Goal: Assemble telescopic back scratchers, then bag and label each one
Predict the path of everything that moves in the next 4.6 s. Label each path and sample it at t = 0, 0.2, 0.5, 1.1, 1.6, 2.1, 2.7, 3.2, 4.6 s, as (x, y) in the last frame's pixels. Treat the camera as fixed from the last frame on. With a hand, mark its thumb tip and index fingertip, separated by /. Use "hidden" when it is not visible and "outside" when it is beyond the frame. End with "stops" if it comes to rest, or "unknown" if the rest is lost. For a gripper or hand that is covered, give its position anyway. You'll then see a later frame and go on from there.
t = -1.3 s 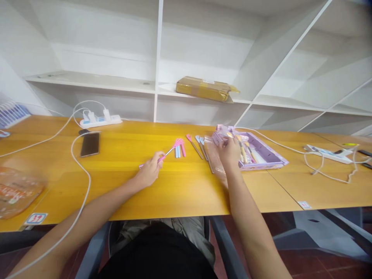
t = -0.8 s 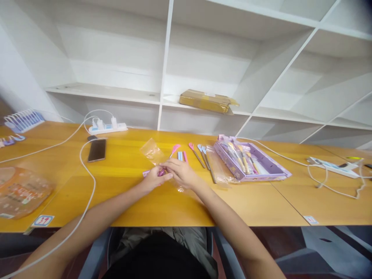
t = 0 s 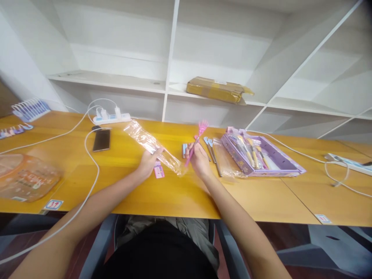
pink telescopic back scratcher: (195, 145) (179, 150) (177, 152) (174, 158) (173, 157) (159, 147) (155, 146) (153, 145) (160, 144)
long clear plastic bag: (152, 146) (143, 140) (145, 140) (144, 136) (151, 135) (138, 133) (145, 139) (148, 141) (158, 140)
left hand: (163, 148)/(162, 150) (154, 140)/(153, 142) (165, 149)/(161, 149) (156, 140)/(154, 145) (168, 152)/(166, 153) (151, 136)/(148, 139) (164, 148)/(162, 150) (169, 153)/(168, 155) (175, 161)/(171, 161)
right hand: (193, 144)/(188, 149) (176, 156)/(176, 156) (177, 154)/(175, 160) (174, 160)/(180, 169) (173, 160)/(171, 162) (175, 158)/(174, 164) (174, 159)/(169, 157) (172, 162)/(172, 160) (173, 162)/(176, 164)

